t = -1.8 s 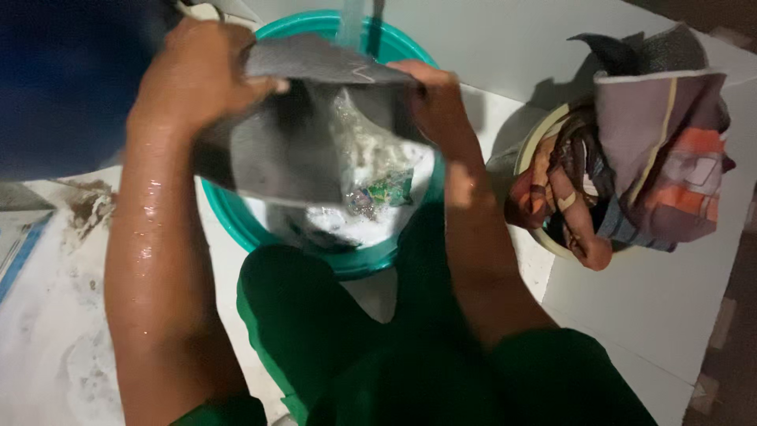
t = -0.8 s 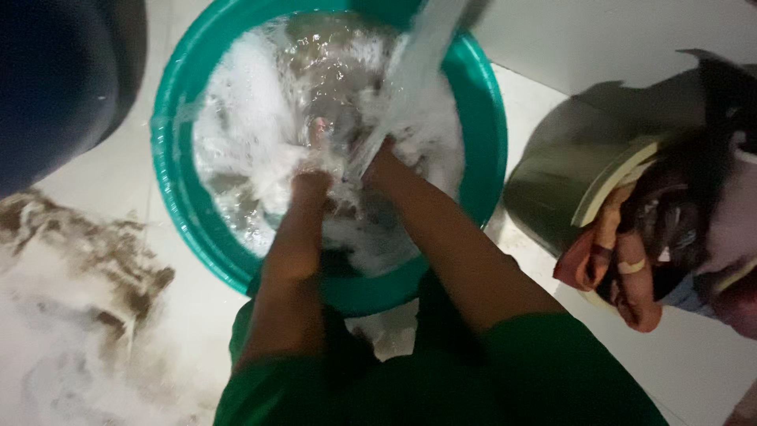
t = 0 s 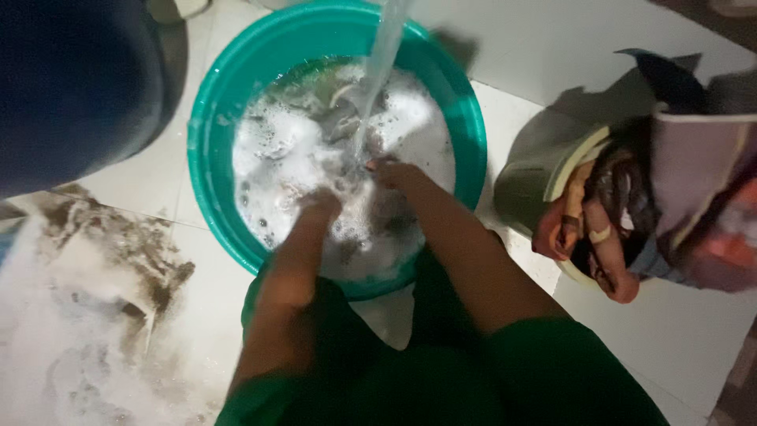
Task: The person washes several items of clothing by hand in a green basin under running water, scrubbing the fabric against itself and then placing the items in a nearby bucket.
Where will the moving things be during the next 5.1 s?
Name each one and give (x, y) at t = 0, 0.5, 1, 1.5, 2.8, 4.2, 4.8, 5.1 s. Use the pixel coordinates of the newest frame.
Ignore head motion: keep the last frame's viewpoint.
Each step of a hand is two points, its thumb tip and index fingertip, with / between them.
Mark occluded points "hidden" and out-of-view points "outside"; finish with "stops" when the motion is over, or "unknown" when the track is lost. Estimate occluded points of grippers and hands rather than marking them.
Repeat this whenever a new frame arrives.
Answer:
grey welcome mat: (341, 130) (347, 108) (375, 46) (375, 58) (331, 127) (309, 131) (446, 90) (706, 91)
left hand: (347, 207)/(337, 189) (284, 95)/(278, 92) (354, 9)/(369, 16) (306, 94)/(305, 99) (270, 66)/(271, 66) (313, 138)/(328, 148) (363, 86)/(382, 90) (633, 39)/(564, 6)
right hand: (372, 178)/(369, 176) (404, 83)/(392, 69) (354, 34)/(351, 10) (383, 63)/(380, 12) (376, 210)/(375, 211) (333, 143)/(317, 121) (548, 99)/(527, 70) (748, 203)/(751, 173)

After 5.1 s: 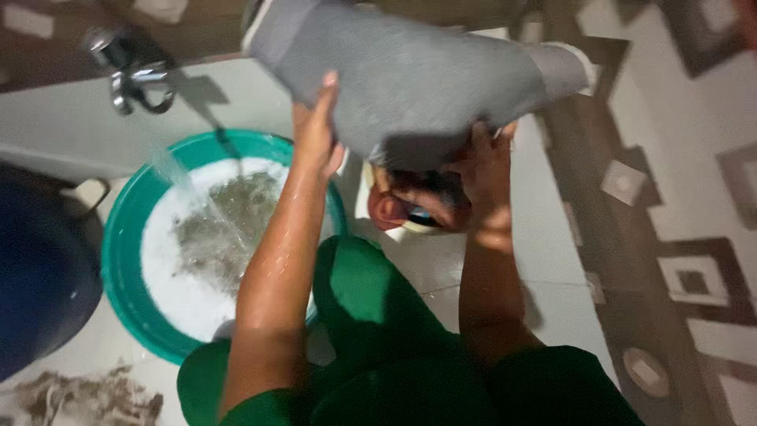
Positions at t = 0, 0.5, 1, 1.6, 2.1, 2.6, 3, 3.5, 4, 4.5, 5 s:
grey welcome mat: (408, 83) (442, 111) (433, 82) stops
green floral mat: (280, 251) (280, 251) (280, 251) (280, 251) (248, 242) (158, 227) (199, 201) (231, 223) (233, 235) (90, 200) (115, 195)
left hand: (328, 82)/(312, 77) (408, 102)/(362, 89) (282, 170)/(279, 163) (314, 290)/(306, 281) (286, 267)/(286, 254) (185, 198)/(181, 189) (251, 259)/(218, 240) (281, 268)/(258, 260) (259, 255)/(246, 257) (141, 220)/(133, 215) (257, 212)/(251, 203)
right hand: (479, 131)/(491, 110) (499, 143)/(505, 132) (275, 191)/(270, 181) (307, 254)/(309, 249) (318, 264)/(317, 256) (268, 209)/(253, 188) (261, 233)/(252, 202) (279, 230)/(275, 211) (291, 220)/(294, 210) (227, 167)/(241, 158) (223, 183)/(218, 142)

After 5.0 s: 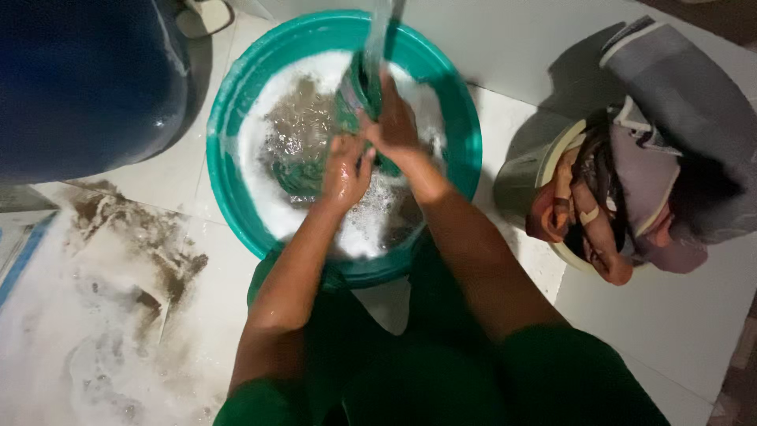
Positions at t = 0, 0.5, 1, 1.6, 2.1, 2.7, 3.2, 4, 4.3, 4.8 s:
green floral mat: (349, 124) (336, 161) (338, 154) (352, 154) (353, 107) (357, 95) (370, 118) (532, 73) outside (701, 107)
left hand: (369, 154)/(367, 141) (360, 232)/(350, 200) (356, 227)/(347, 187) (366, 221)/(334, 169) (374, 143)/(337, 106) (309, 88)/(315, 69) (341, 111)/(343, 103) (455, 42)/(470, 15) (693, 6)/outside (558, 121)/(576, 72)
right hand: (355, 107)/(374, 59) (361, 166)/(385, 150) (364, 162)/(378, 148) (358, 141)/(363, 113) (376, 119)/(395, 70) (427, 90)/(370, 96) (416, 83)/(389, 73) (632, 84)/(642, 26) outside (645, 150)/(641, 137)

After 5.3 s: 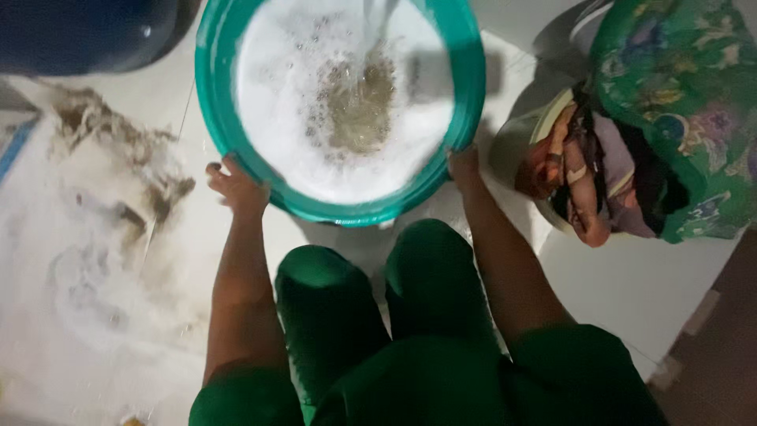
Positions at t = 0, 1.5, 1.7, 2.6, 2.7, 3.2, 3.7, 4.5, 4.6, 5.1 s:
green plastic basin: (341, 83) (377, 132) (377, 138) (343, 184) (340, 183) (335, 168) (315, 149) (384, 204) (388, 202) (333, 180)
left hand: (266, 181)/(231, 160) (281, 195)/(257, 185) (274, 188)/(259, 179) (238, 146)/(232, 141) (242, 138)/(235, 131) (321, 117)/(311, 89) (340, 115)/(333, 84) (273, 224)/(266, 219) (269, 217)/(259, 214) (234, 147)/(230, 138)
right hand: (444, 144)/(457, 136) (476, 182)/(480, 182) (474, 196)/(477, 197) (439, 242)/(445, 247) (437, 247)/(441, 253) (392, 268)/(389, 272) (359, 263)/(356, 264) (425, 311)/(436, 305) (428, 314)/(437, 308) (404, 280)/(405, 278)

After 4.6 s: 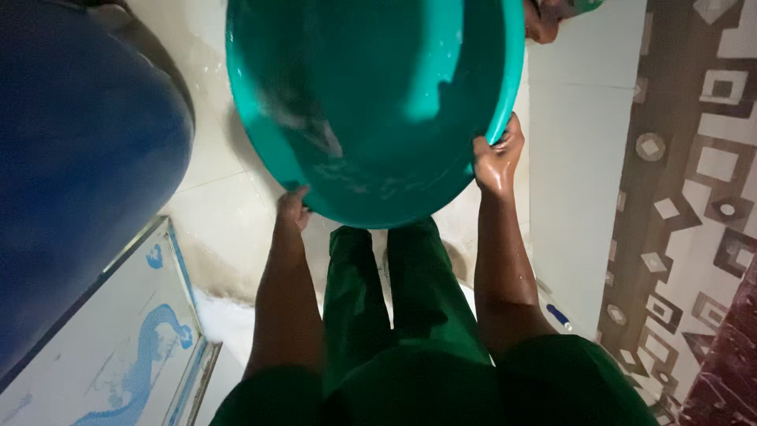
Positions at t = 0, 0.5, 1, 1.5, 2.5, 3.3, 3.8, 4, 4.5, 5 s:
green plastic basin: (374, 83) (313, 106) (294, 89) (312, 92) (328, 99) (369, 170) (377, 175) (381, 193) (395, 240) (392, 224)
left hand: (306, 186)/(299, 191) (224, 153)/(215, 148) (356, 21)/(318, 15) (242, 170)/(227, 159) (242, 190)/(226, 179) (262, 203)/(254, 195) (267, 201)/(255, 205) (271, 216)/(262, 212) (311, 289)/(295, 272) (304, 282)/(295, 279)
right hand: (482, 136)/(485, 125) (446, 137)/(446, 134) (410, 175)/(409, 173) (428, 161)/(427, 157) (453, 164)/(456, 159) (452, 250)/(459, 240) (437, 265)/(434, 269) (461, 277)/(465, 276) (430, 266)/(445, 274) (406, 183)/(431, 178)

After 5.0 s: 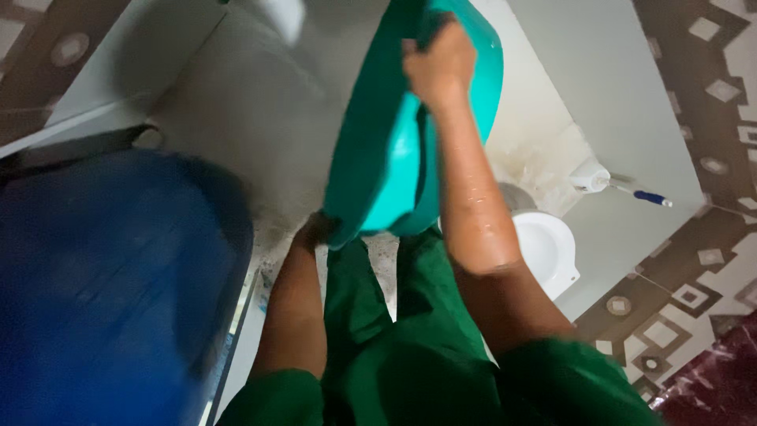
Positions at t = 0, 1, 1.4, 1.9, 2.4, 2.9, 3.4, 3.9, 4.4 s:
green plastic basin: (412, 118) (318, 74) (296, 63) (231, 29) stops
left hand: (338, 212)/(328, 212) (286, 175)/(257, 176) (296, 165)/(281, 149) (317, 174)/(304, 150) (344, 112)/(334, 97) outside outside outside (267, 58)/(218, 11)
right hand: (410, 40)/(441, 19) (441, 111)/(440, 105) (424, 92)/(433, 74) (357, 172)/(350, 144) (366, 55)/(365, 21) outside outside outside outside

